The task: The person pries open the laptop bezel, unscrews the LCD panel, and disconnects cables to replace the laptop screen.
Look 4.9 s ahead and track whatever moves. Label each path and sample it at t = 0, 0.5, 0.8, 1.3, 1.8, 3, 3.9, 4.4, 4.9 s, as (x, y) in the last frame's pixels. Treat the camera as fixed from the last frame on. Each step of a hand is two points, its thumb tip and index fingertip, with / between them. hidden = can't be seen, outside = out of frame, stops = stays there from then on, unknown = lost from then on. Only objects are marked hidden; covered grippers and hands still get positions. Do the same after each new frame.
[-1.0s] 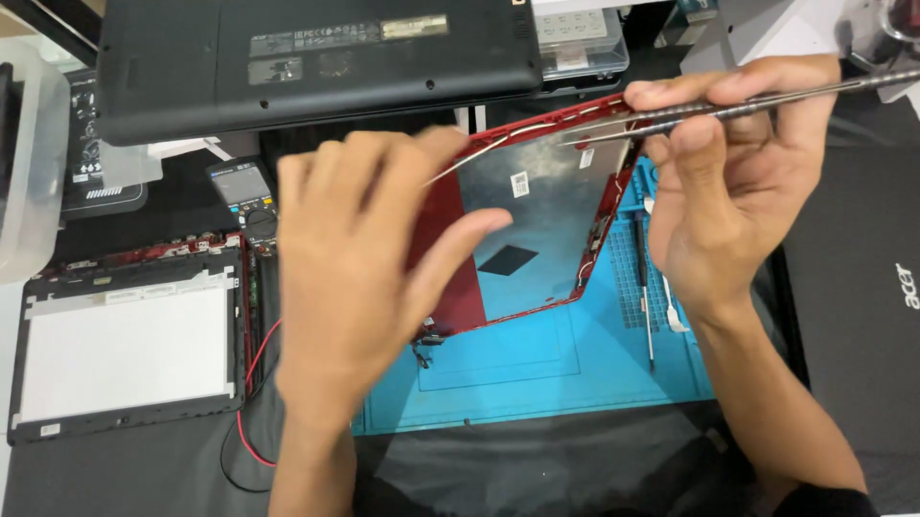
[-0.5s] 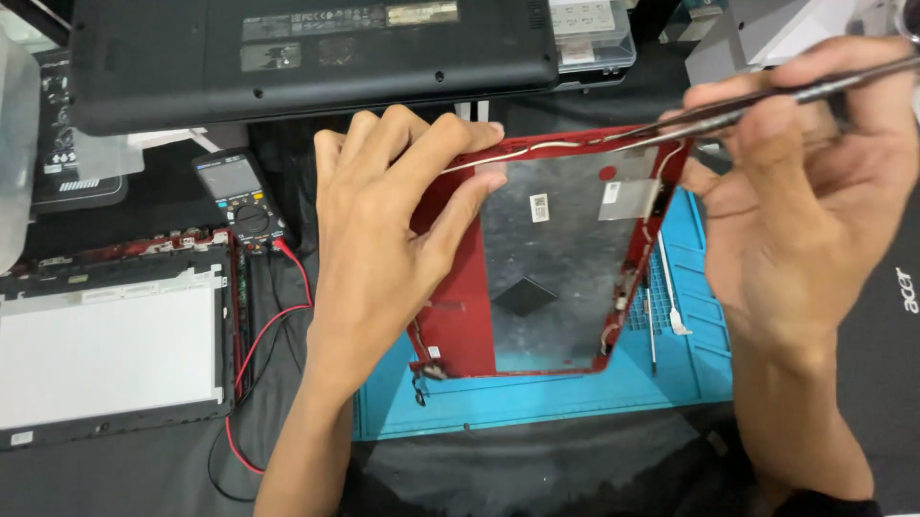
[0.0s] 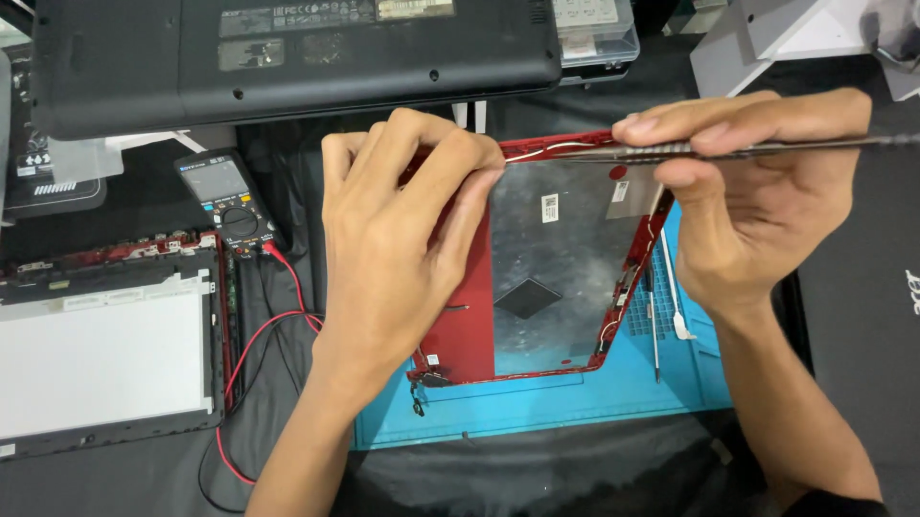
long metal tweezers: (733, 149) (736, 155) (741, 147) (768, 136) (767, 135) (767, 106) (750, 95) (739, 90) (734, 88)
thin white antenna cable: (506, 161) (486, 180) (488, 181) (492, 157) (500, 157) (507, 159) (510, 166) (508, 165) (513, 172)
left hand: (497, 168)/(488, 172) (505, 182)/(487, 179) (512, 187)/(497, 180) (518, 183)/(507, 162) (522, 184)/(509, 167) (528, 191)/(514, 168) (529, 195)/(520, 173) (531, 196)/(518, 171) (539, 201)/(526, 177)
right hand: (672, 147)/(731, 132) (651, 162)/(711, 134) (655, 154)/(713, 135) (702, 139)/(765, 116) (694, 131)/(758, 113) (698, 125)/(743, 110) (706, 93)/(745, 71) (705, 103)/(737, 90) (700, 92)/(729, 81)

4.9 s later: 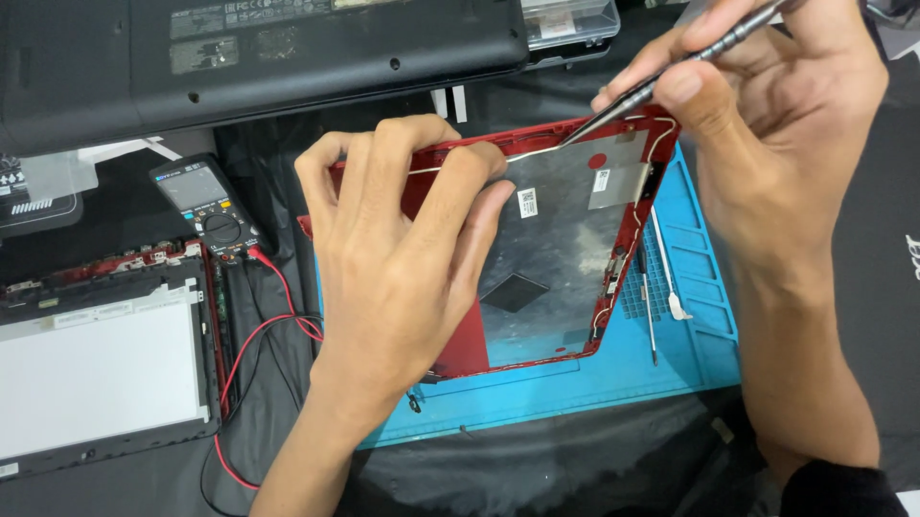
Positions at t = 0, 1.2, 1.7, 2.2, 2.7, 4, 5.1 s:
red laptop lid cover: (502, 248) (505, 241) (524, 235) (515, 243) (511, 235) (489, 246) (500, 237)
long metal tweezers: (704, 55) (834, 118) (843, 166) (846, 146) (884, 129) (887, 126) (903, 135)
thin white antenna cable: (477, 162) (492, 139) (524, 148) (521, 168) (517, 167) (494, 157) (504, 171)
left hand: (508, 190)/(490, 167) (547, 168)/(544, 131) (581, 142)/(570, 127) (591, 153)/(583, 140) (577, 167)/(585, 143) (591, 151)/(580, 143) (610, 169)/(588, 172)
right hand: (668, 62)/(700, 47) (783, 127)/(798, 88) (767, 161)/(789, 136) (783, 140)/(795, 125) (827, 133)/(829, 118) (864, 125)/(849, 119) (873, 128)/(862, 121)

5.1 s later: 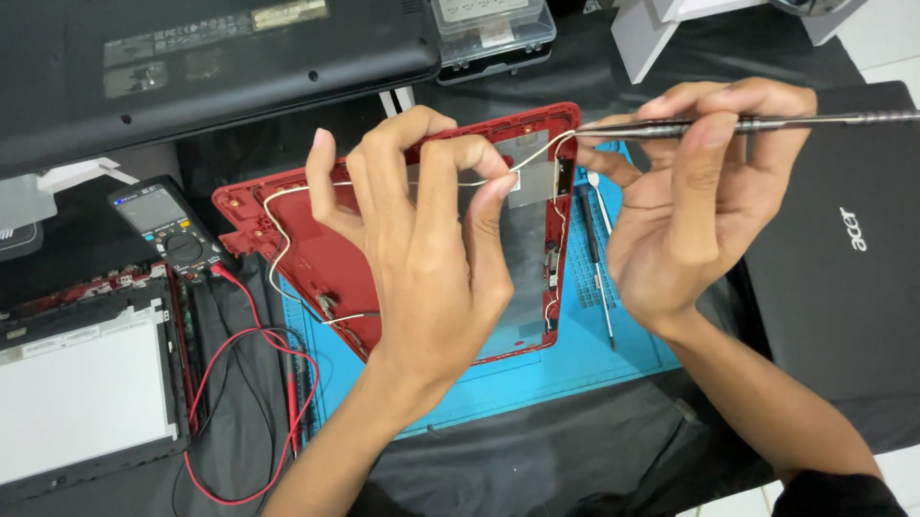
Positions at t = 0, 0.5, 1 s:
long metal tweezers: (745, 124) (724, 133) (744, 135)
left hand: (506, 173)/(487, 177) (523, 185)/(498, 155) (519, 181)/(509, 123)
right hand: (718, 120)/(715, 115) (677, 142)/(675, 138) (745, 129)/(727, 131)

